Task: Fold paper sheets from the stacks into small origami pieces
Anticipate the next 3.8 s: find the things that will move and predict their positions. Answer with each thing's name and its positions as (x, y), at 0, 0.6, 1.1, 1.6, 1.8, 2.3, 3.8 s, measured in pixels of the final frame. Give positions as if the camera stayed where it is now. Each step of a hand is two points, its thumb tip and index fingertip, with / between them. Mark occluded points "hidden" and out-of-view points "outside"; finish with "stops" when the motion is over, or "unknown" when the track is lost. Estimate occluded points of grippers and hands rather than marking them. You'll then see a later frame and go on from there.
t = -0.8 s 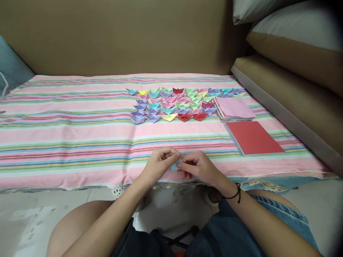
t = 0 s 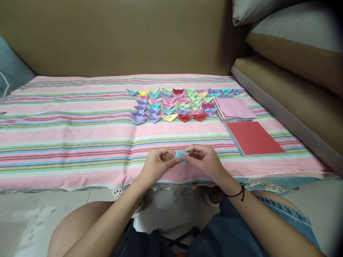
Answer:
left hand: (185, 160)/(178, 159) (177, 152)/(179, 152) (178, 151)/(179, 152) (177, 151)/(179, 151) (179, 151)/(180, 150) (178, 151)/(181, 151) (181, 153)/(183, 154)
right hand: (181, 157)/(182, 153) (184, 151)/(181, 150) (183, 152)/(179, 152) (185, 150)/(182, 151) (185, 150)/(181, 151) (183, 152)/(180, 153) (187, 153)/(184, 155)

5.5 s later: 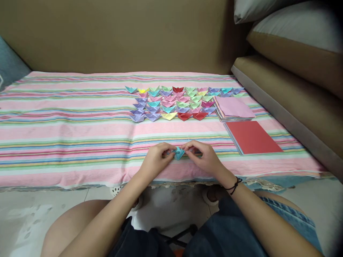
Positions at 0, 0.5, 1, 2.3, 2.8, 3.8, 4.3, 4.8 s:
light blue origami paper boat: (179, 153) (178, 153) (177, 153) (178, 152) (178, 152) (179, 152) (177, 154) (180, 144)
left hand: (174, 153)/(178, 150) (171, 153)/(176, 150) (172, 154)/(178, 152) (176, 150)/(179, 152) (177, 156)/(182, 154) (176, 155)/(183, 152) (175, 157)/(180, 152) (180, 153)/(178, 142)
right hand: (187, 152)/(184, 153) (188, 154)/(184, 155) (185, 157)/(180, 159) (183, 158)/(180, 160) (183, 158)/(179, 159) (182, 152)/(179, 153) (179, 153)/(178, 157) (183, 144)/(185, 140)

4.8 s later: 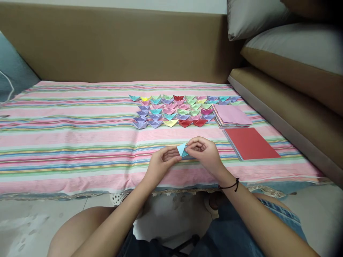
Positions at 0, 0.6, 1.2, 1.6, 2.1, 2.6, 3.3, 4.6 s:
light blue origami paper boat: (182, 150) (180, 152) (179, 154) (174, 149) (181, 150) (180, 150) (180, 151) (182, 159)
left hand: (183, 158)/(180, 148) (186, 160)/(179, 152) (182, 155)/(176, 153) (176, 150)/(171, 149) (181, 153)/(170, 156) (182, 153)/(174, 150) (183, 155)/(176, 150) (181, 163)/(180, 157)
right hand: (185, 150)/(187, 146) (182, 155)/(183, 152) (181, 155)/(183, 152) (179, 155)/(181, 146) (181, 153)/(188, 144) (182, 154)/(191, 142) (183, 155)/(192, 145) (185, 160)/(184, 157)

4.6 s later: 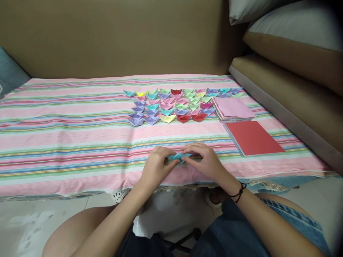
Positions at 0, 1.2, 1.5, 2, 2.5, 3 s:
light blue origami paper boat: (180, 157) (177, 160) (177, 161) (175, 161) (175, 160) (172, 162)
left hand: (179, 161)/(178, 155) (179, 165)/(180, 155) (180, 164)/(180, 154) (180, 166)/(180, 155) (181, 168)/(179, 151) (177, 170)/(172, 147)
right hand: (183, 158)/(182, 155) (180, 157)/(179, 163) (180, 157)/(181, 164) (180, 158)/(178, 162) (179, 157)/(178, 164) (177, 155)/(175, 161)

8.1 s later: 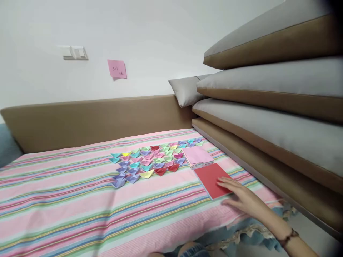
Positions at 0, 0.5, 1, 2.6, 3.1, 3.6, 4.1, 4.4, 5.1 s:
red paper sheet: (215, 179) (215, 179) (210, 187) (172, 214) (161, 220) (162, 221) (160, 218) stops
right hand: (227, 203)/(219, 188) (225, 187)/(222, 187) (218, 186)/(217, 192) (180, 215)/(173, 218) (180, 219)/(173, 222) (180, 220)/(172, 222) (178, 217)/(171, 216) (177, 217)/(172, 218) (180, 217)/(173, 219)

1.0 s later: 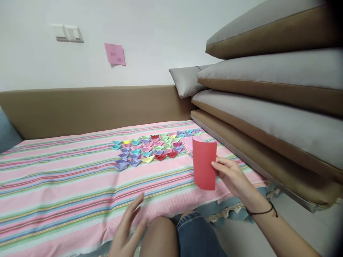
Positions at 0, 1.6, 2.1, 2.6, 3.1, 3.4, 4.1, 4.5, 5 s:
red paper sheet: (204, 164) (170, 190) (160, 195) (161, 196) (159, 193) (159, 192) (160, 192) (158, 191) (157, 194)
right hand: (211, 163)/(210, 168) (177, 190)/(170, 192) (176, 194)/(170, 196) (176, 195)/(170, 196) (175, 192)/(169, 191) (174, 193)/(169, 193) (177, 192)/(171, 194) (173, 195)/(171, 197) (170, 191)/(172, 197)

